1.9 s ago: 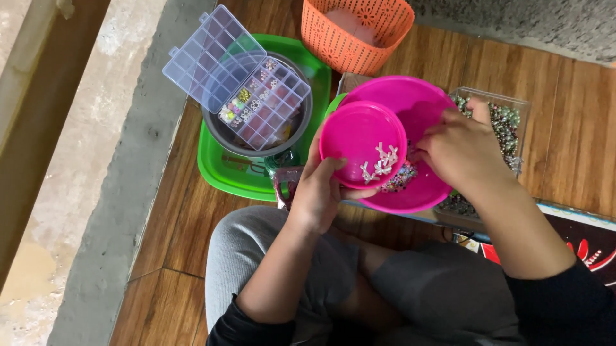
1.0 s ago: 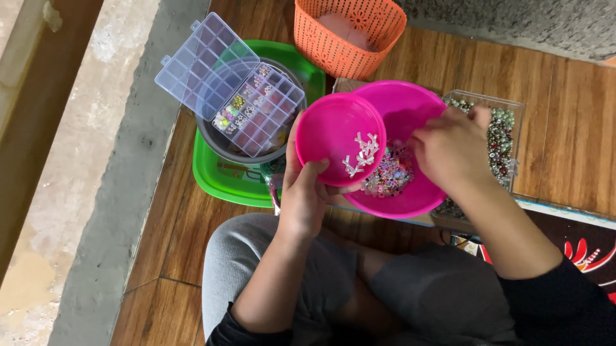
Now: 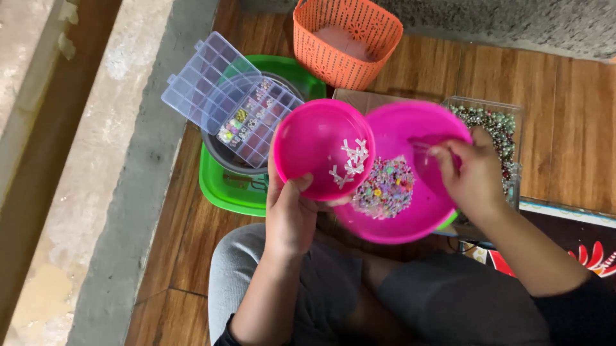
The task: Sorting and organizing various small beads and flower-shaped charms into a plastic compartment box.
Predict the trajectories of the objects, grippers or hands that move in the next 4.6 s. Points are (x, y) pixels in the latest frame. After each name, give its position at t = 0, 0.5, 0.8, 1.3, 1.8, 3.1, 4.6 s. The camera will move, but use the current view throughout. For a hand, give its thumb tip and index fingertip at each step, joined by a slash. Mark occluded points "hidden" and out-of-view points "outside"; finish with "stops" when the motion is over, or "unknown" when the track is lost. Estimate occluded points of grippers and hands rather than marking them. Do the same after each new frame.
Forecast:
small pink bowl: (323, 150) (324, 150) (323, 150) (326, 153) (336, 154) (323, 151) (293, 139)
large pink bowl with green handles: (402, 172) (390, 146) (390, 146) (390, 146) (390, 146) (390, 146) (390, 166)
metal tweezers: (424, 146) (407, 136) (388, 129) (386, 126) (382, 122) hidden hidden
translucent bow charm: hidden hidden hidden hidden (368, 121) (326, 150) (297, 138)
left hand: (305, 176)/(274, 133) (307, 173)/(276, 128) (307, 172)/(275, 126) (309, 175)/(279, 129) (322, 182)/(303, 128) (306, 169)/(282, 133) (278, 159)/(261, 131)
right hand: (434, 151)/(441, 152) (422, 138)/(431, 136) (398, 126)/(411, 131) (383, 147)/(385, 147) (392, 116)/(392, 121) (375, 168)/(374, 162) (372, 231)/(369, 222)

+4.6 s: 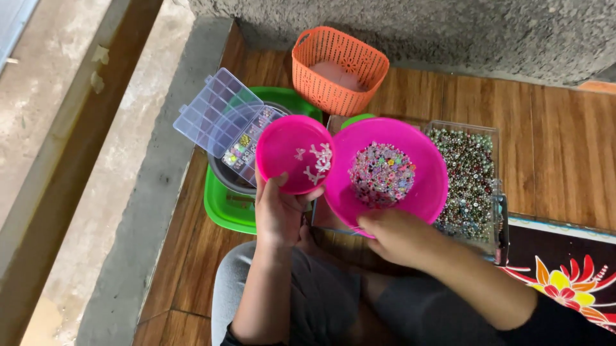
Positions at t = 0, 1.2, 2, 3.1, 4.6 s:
small pink bowl: (295, 155) (321, 158) (327, 157) (337, 165) (330, 163)
translucent bow charm: (299, 154) (322, 158) (329, 157) (342, 167) (336, 166)
left hand: (283, 173)/(266, 148) (304, 176)/(278, 142) (313, 178)/(285, 141) (322, 187)/(305, 144) (313, 181)/(291, 143)
right hand: (372, 242)/(369, 233) (392, 169)/(392, 176) (357, 187)/(368, 183) (391, 139)/(387, 128) (384, 171)/(386, 170)

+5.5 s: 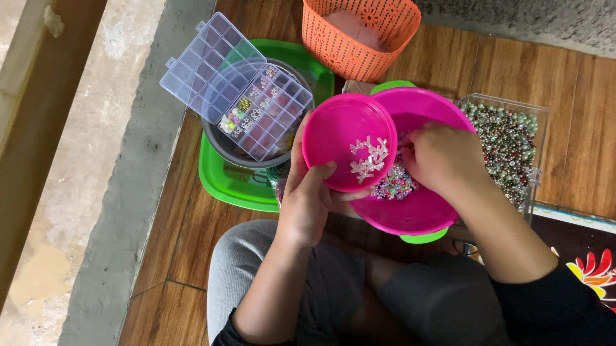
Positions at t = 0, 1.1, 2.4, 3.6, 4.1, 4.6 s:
small pink bowl: (349, 142) (353, 146) (371, 155) stops
metal tweezers: hidden hidden (403, 155) (403, 166) (413, 164) (410, 165)
left hand: (330, 163)/(304, 112) (336, 170)/(323, 119) (353, 178)/(339, 126) (355, 176)/(341, 122) stops
right hand: (405, 152)/(412, 148) (429, 153)/(424, 149) (425, 155)/(411, 141) (427, 164)/(415, 155) (441, 160)/(440, 163) (442, 160)/(445, 167)

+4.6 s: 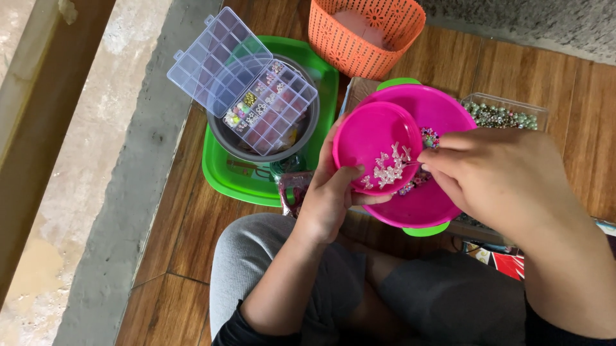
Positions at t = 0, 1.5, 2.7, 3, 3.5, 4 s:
small pink bowl: (377, 148) (385, 150) (359, 137) stops
metal tweezers: (415, 163) (425, 173) hidden hidden hidden hidden
left hand: (359, 170)/(345, 119) (369, 183)/(351, 117) (342, 167)/(318, 111) (343, 168)/(320, 111) stops
right hand: (446, 159)/(449, 166) (454, 165)/(455, 170) (433, 157)/(435, 159) (430, 161)/(424, 162) (425, 152)/(418, 153) (448, 132)/(437, 134)

